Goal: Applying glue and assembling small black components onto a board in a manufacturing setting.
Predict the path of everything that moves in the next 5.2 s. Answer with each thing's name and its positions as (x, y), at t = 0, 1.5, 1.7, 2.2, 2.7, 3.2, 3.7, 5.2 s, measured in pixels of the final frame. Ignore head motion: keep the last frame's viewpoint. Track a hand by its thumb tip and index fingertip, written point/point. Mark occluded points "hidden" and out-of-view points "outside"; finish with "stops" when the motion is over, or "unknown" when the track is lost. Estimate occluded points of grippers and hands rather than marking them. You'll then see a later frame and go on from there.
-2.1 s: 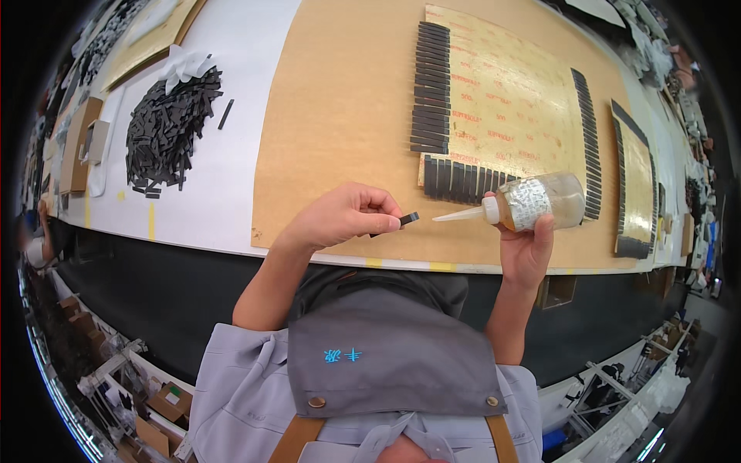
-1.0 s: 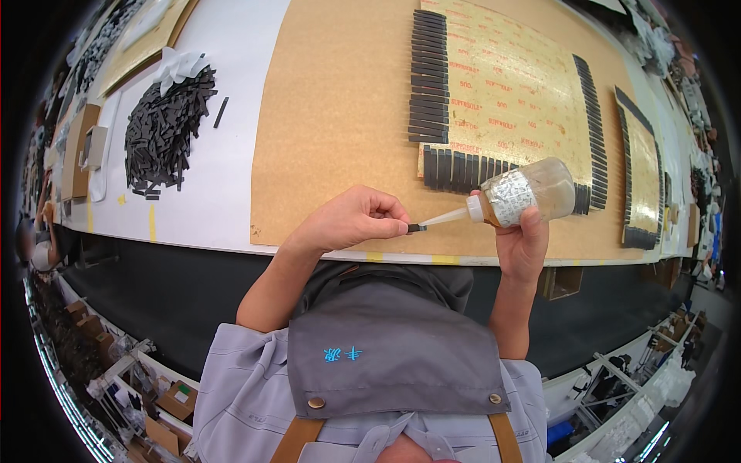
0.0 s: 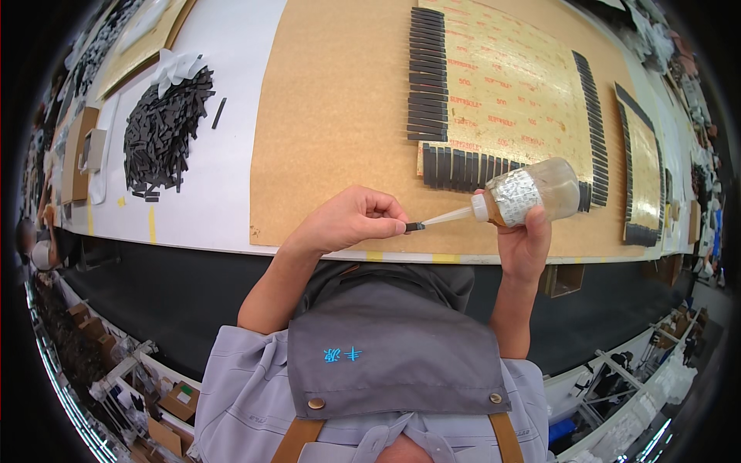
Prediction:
clear glue bottle with nozzle: (526, 193) (515, 192) (515, 192) (517, 195) (517, 196) (519, 195) (552, 206) (528, 204)
small black strip: (410, 227) (398, 225) (398, 225) (396, 225) (397, 230) (395, 198) (422, 5) (429, 7)
left hand: (401, 228)/(401, 231) (384, 229)/(386, 229) (382, 230)/(385, 230) (382, 230)/(384, 229) (384, 230)/(385, 234) (385, 197)/(385, 201) (424, 5)/(416, 7) (227, 124)/(227, 119)
right hand: (545, 212)/(523, 173) (532, 209)/(507, 169) (530, 210)/(504, 170) (534, 212)/(509, 174) (535, 216)/(513, 175) (534, 216)/(510, 175) (566, 233)/(539, 187) (547, 231)/(529, 184)

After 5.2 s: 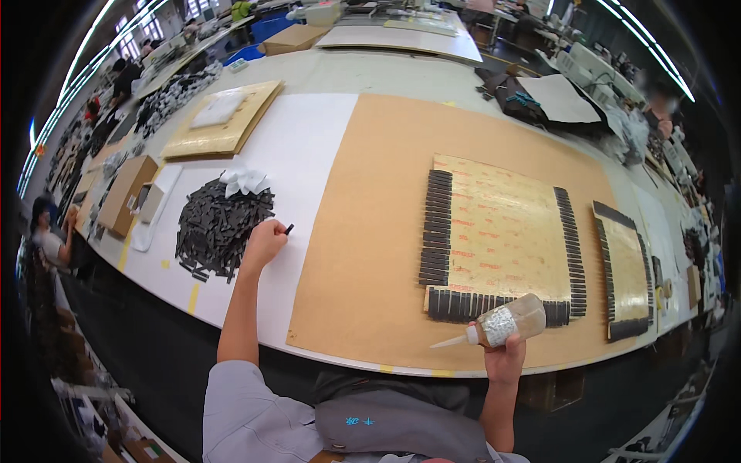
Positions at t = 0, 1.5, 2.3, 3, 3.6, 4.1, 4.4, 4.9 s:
clear glue bottle with nozzle: (507, 322) (523, 315) (508, 315) (508, 316) (508, 317) (507, 318) (502, 314) (521, 302)
small black strip: (287, 230) (425, 326) (421, 338) (421, 338) (421, 337) (421, 337) (413, 329) (410, 324)
left hand: (282, 237)/(282, 233) (415, 330)/(415, 333) (413, 340)/(415, 345) (412, 341)/(413, 345) (411, 340)/(413, 344) (411, 338)/(413, 343) (409, 334)/(411, 336) (415, 326)/(419, 326)
right hand: (521, 339)/(510, 308) (534, 327)/(520, 300) (520, 326)/(506, 303) unknown

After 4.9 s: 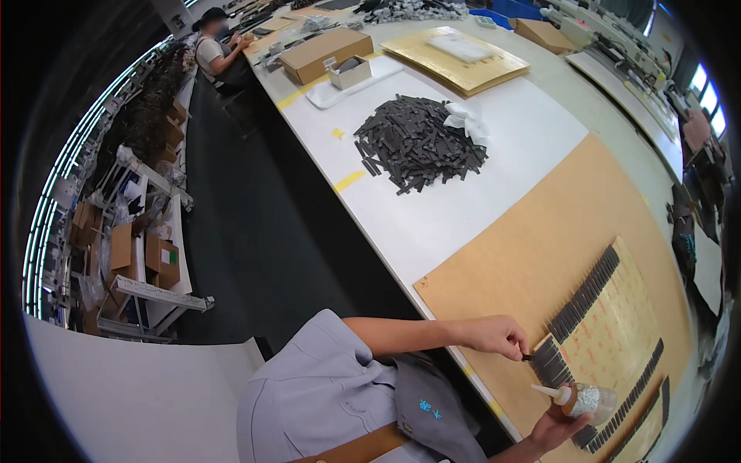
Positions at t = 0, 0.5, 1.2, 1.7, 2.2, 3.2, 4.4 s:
clear glue bottle with nozzle: (586, 403) (583, 410) (577, 405) (576, 402) (574, 403) (574, 405) (581, 425)
small black strip: (527, 357) (526, 364) (512, 370) (511, 368) (516, 365) (525, 358) (606, 248)
left hand: (519, 358)/(519, 361) (520, 363)/(520, 367) (504, 365)/(505, 369) (507, 363)/(504, 368) unknown
right hand: (589, 418)/(590, 388) (583, 426)/(588, 397) (577, 424)/(586, 392) (577, 420)/(582, 389) (574, 419)/(578, 389) (574, 423)/(581, 393) (580, 439)/(583, 412)

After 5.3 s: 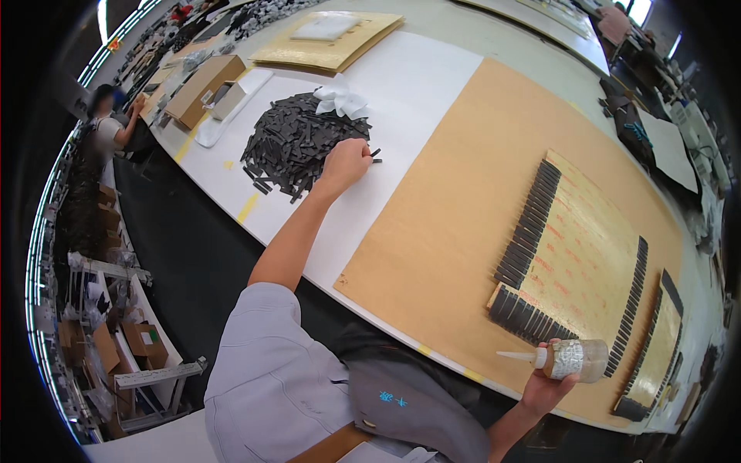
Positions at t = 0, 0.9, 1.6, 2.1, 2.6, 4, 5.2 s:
clear glue bottle with nozzle: (573, 360) (563, 351) (553, 349) stops
small black strip: (374, 153) (466, 339) (466, 342) (466, 342) (467, 340) (468, 336) (464, 332)
left hand: (366, 159)/(363, 158) (458, 338)/(456, 339) (460, 340)/(458, 342) (460, 340)/(458, 344) (463, 338)/(460, 341) (464, 330)/(463, 334) (456, 326)/(452, 332)
right hand: (577, 381)/(578, 341) (572, 371)/(572, 335) (559, 366)/(558, 333) (557, 367)/(558, 333) (558, 369)/(557, 336) stops

